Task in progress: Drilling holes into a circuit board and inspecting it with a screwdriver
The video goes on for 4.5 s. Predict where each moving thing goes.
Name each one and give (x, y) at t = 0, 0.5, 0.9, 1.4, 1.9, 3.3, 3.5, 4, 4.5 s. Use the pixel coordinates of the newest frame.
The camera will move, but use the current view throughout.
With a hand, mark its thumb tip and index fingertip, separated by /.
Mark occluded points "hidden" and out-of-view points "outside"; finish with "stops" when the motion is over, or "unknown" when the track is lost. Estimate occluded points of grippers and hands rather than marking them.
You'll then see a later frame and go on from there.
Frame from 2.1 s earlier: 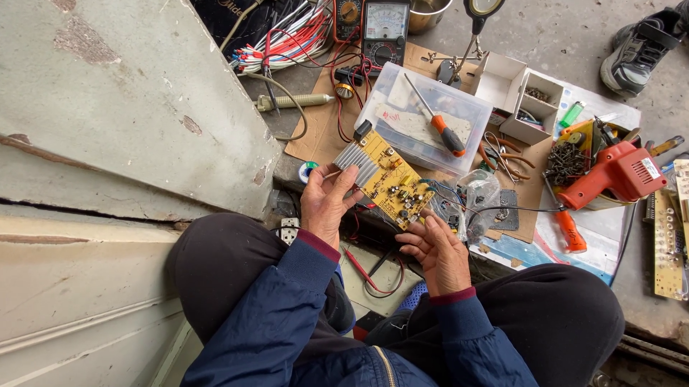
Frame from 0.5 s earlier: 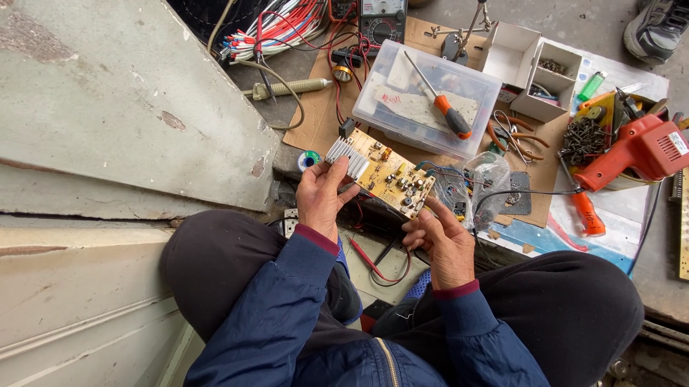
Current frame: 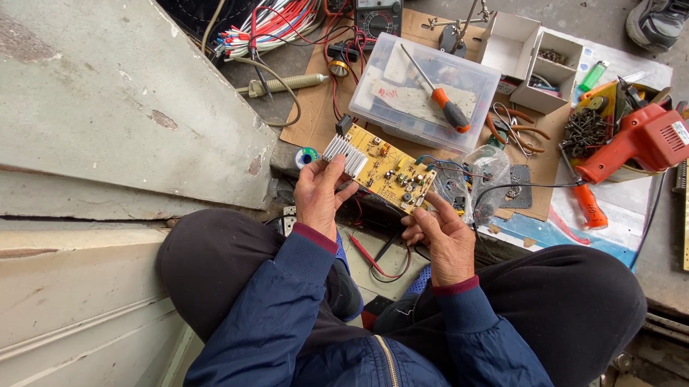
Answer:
left hand: (343, 155)/(330, 161) (345, 155)/(333, 156) (345, 155)/(334, 155) (345, 156)/(335, 155) (345, 156)/(335, 154) (344, 154)/(332, 155) (344, 153)/(334, 155) (364, 164)/(348, 151) (382, 201)/(359, 171)
right hand: (421, 210)/(428, 193) (420, 210)/(428, 193) (420, 210)/(429, 192) (421, 210)/(430, 191) (421, 211)/(430, 192) (399, 214)/(443, 179) (387, 219)/(442, 173) stops

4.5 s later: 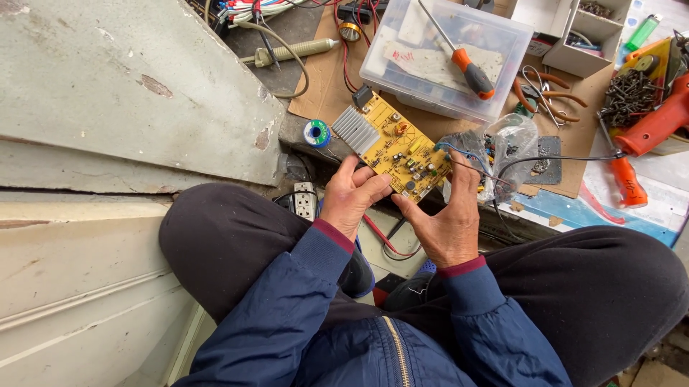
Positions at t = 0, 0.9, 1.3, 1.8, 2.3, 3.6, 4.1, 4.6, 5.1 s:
yellow circuit board with heatsink: (392, 147) (384, 146) (383, 147) (382, 148) (381, 147) (380, 142) (381, 141) (377, 143) (376, 145)
left hand: (390, 180)/(367, 148) (380, 177)/(367, 154) (380, 178)/(369, 154) (378, 178)/(367, 157) (373, 175)/(370, 158) (381, 175)/(372, 156) stops
right hand: (391, 197)/(451, 148) (372, 198)/(435, 164) (372, 198)/(434, 165) (373, 199)/(433, 165) (371, 199)/(433, 165) (373, 197)/(437, 162) (374, 197)/(441, 163) (373, 198)/(436, 161) (374, 200)/(435, 162)

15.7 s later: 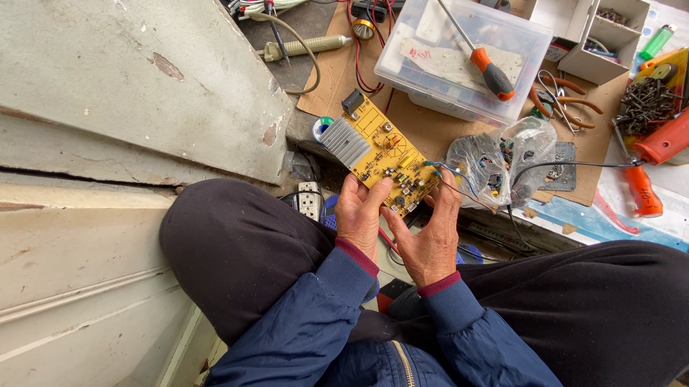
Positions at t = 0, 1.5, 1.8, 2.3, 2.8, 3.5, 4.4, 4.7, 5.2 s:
left hand: (393, 178)/(379, 169) (369, 168)/(371, 168) (367, 166)/(370, 169) (358, 165)/(365, 171) (357, 167)/(364, 170) (363, 161)/(368, 163) (355, 161)/(362, 162) (363, 162)/(365, 160) (367, 168)/(364, 156)
right hand: (381, 209)/(446, 167) (381, 211)/(443, 166) (380, 211)/(441, 167) (378, 213)/(437, 168) (376, 213)/(437, 167) (374, 216)/(429, 171) (372, 216)/(429, 172) (373, 217)/(420, 179) (371, 218)/(420, 178)

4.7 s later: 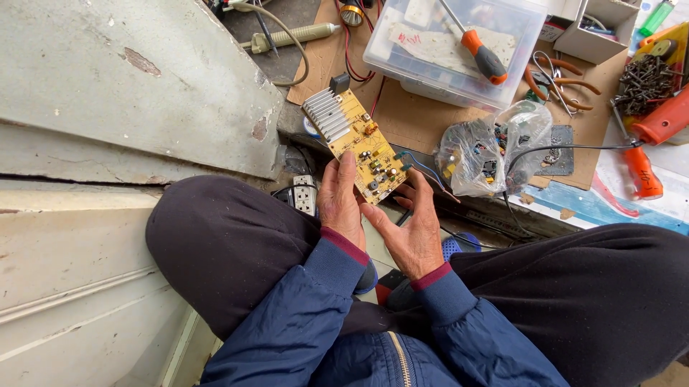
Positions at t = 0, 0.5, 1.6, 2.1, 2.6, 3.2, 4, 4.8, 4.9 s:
yellow circuit board with heatsink: (355, 145) (357, 144) (355, 143) (356, 139) (363, 138) (380, 150) (407, 150) stops
left hand: (350, 154)/(353, 151) (356, 159)/(353, 147) (339, 159)/(338, 150) (337, 154)/(338, 145) (336, 155)/(340, 145) (345, 158)/(351, 149) (369, 161)/(373, 161) (373, 167)/(373, 175) (374, 166)/(373, 175)
right hand: (363, 209)/(411, 169) (361, 210)/(410, 168) (376, 204)/(400, 172) (397, 196)/(400, 180) (410, 194)/(419, 181) (417, 167)/(410, 164) (423, 171)/(426, 168) stops

